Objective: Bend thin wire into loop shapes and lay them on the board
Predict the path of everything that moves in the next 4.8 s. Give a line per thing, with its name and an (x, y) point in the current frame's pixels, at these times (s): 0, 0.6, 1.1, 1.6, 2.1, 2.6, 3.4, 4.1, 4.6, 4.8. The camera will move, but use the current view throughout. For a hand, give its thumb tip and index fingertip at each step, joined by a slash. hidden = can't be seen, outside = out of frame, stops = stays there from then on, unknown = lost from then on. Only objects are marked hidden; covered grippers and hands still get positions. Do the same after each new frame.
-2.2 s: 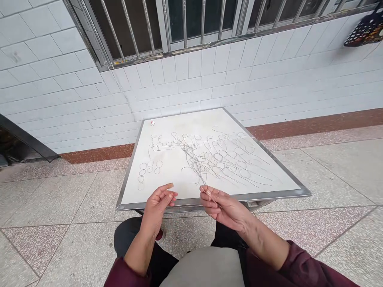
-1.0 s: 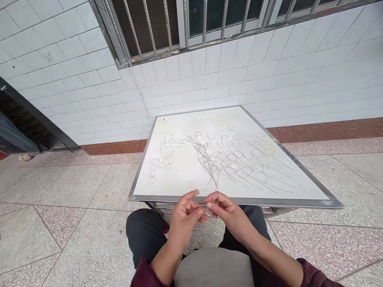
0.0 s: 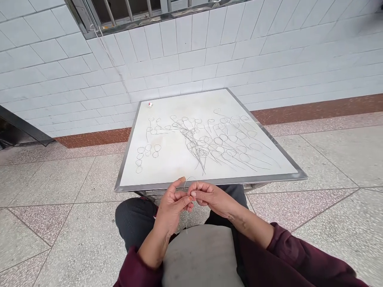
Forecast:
thin wire bent into loops: (189, 197) (188, 197) (188, 193) (178, 188) (176, 189) (181, 197) (184, 202) stops
left hand: (192, 194)/(184, 179) (193, 194)/(186, 180) (193, 196)/(186, 179) (177, 186)/(167, 174) (175, 189)/(165, 174) (181, 196)/(172, 177) (182, 199)/(175, 180) (185, 202)/(179, 181) (187, 204)/(180, 183) (182, 200)/(178, 183)
right hand: (191, 192)/(190, 195) (191, 192)/(188, 194) (189, 189)/(188, 194) (184, 209)/(179, 207) (191, 199)/(187, 201) (192, 195)/(191, 194) (191, 201)/(183, 205) (187, 202)/(187, 207) (185, 201)/(187, 204) (186, 199)/(188, 201)

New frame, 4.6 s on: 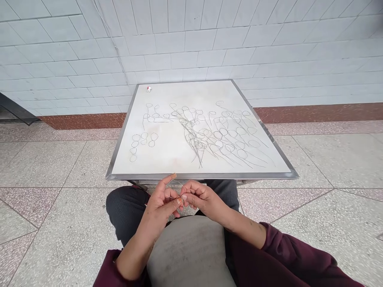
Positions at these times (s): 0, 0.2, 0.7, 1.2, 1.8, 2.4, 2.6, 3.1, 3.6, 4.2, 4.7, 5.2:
thin wire bent into loops: (181, 198) (181, 196) (180, 195) (179, 197) (180, 193) (179, 192) (178, 190) (179, 189) (182, 190) (179, 195) stops
left hand: (183, 198)/(177, 176) (179, 194)/(174, 175) (176, 192)/(171, 175) (176, 190)/(172, 176) (177, 193)/(169, 173) (179, 189)/(171, 175) (177, 190)/(172, 176) (178, 191)/(173, 177) (183, 196)/(176, 179) (181, 196)/(175, 180) (183, 196)/(176, 182) (185, 201)/(176, 180)
right hand: (182, 195)/(183, 198) (183, 192)/(184, 195) (182, 193)/(183, 195) (182, 196)/(184, 198) (182, 193)/(181, 194) (181, 194)/(176, 191) (181, 195)/(175, 191) (185, 189)/(179, 191) (185, 189)/(183, 184) (181, 193)/(182, 193) (180, 191)/(181, 191) (182, 187)/(173, 182)

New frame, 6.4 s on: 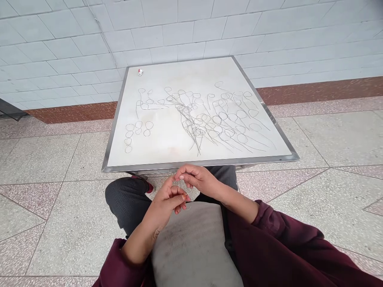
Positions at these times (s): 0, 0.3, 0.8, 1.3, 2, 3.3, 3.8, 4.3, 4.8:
thin wire bent into loops: (180, 189) (181, 190) (181, 190) (183, 191) (180, 186) (179, 184) (179, 185) (180, 184) (175, 181)
left hand: (187, 195)/(183, 176) (182, 195)/(182, 177) (184, 191)/(185, 178) (184, 190)/(183, 174) (179, 187)/(174, 169) (174, 181)/(164, 166) (176, 183)/(168, 169) (179, 187)/(170, 171) (169, 182)/(169, 172)
right hand: (180, 176)/(177, 180) (182, 177)/(181, 183) (184, 181)/(182, 188) (181, 179)/(180, 180) (181, 176)/(177, 176) (182, 183)/(182, 183) stops

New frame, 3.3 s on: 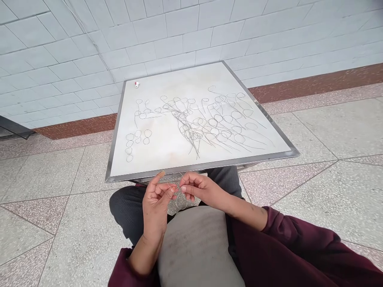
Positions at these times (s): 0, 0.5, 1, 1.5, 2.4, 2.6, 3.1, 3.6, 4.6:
left hand: (173, 187)/(163, 173) (176, 189)/(168, 176) (179, 193)/(170, 177) (169, 188)/(168, 178) (177, 189)/(174, 178) (175, 187)/(177, 181) (174, 184)/(167, 171) (174, 184)/(168, 170) (179, 184)/(175, 172)
right hand: (181, 188)/(182, 189) (179, 188)/(182, 187) (179, 188)/(184, 188) (178, 187)/(183, 187) (181, 179)/(172, 177) (182, 178)/(172, 177) (180, 179)/(177, 175) (181, 179)/(181, 179) (182, 176)/(181, 177)

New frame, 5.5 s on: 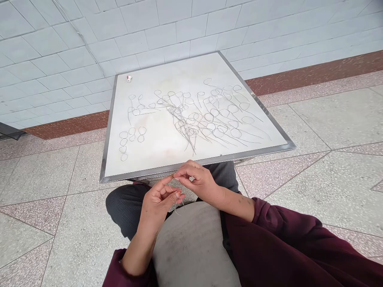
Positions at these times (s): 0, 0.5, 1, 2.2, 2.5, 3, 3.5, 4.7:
thin wire bent into loops: (178, 191) (174, 187) (170, 186) (170, 186) (169, 185) (169, 183) (169, 186) (134, 157)
left hand: (180, 192)/(174, 177) (170, 185)/(161, 170) (164, 183)/(156, 171) (169, 185)/(162, 174) (166, 182)/(159, 171) (167, 183)/(156, 171) (173, 192)/(164, 174) (135, 157)/(130, 151)
right hand: (178, 176)/(175, 180) (175, 189)/(176, 180) (173, 188)/(174, 191) (175, 184)/(172, 188) (171, 187)/(171, 187) (170, 184)/(170, 182) (168, 180)/(169, 183) (171, 191)/(172, 192)

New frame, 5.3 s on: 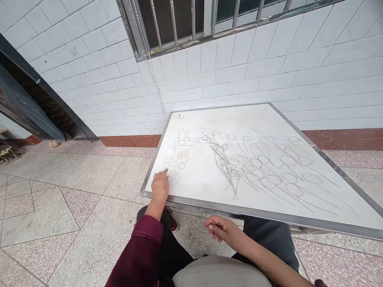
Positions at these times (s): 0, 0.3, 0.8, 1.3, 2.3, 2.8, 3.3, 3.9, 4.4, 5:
thin wire with hooked end: hidden hidden hidden hidden hidden hidden (230, 171) (232, 171) (239, 167) (237, 170)
left hand: (167, 178)/(169, 170) (179, 215)/(183, 209) (185, 209)/(185, 194) (185, 204)/(180, 184) (160, 212)/(161, 207) (163, 210)/(164, 207) (162, 209)/(163, 205) (162, 209)/(163, 206) (160, 210)/(163, 207) (160, 212)/(161, 208)
right hand: (208, 227)/(207, 230) (212, 228)/(211, 230) (233, 226)/(230, 227) (235, 231)/(233, 233) (238, 222)/(234, 222) (235, 226)/(231, 229) (238, 188)/(238, 187) (240, 187)/(239, 189) (249, 184)/(247, 182) (249, 187)/(250, 183)

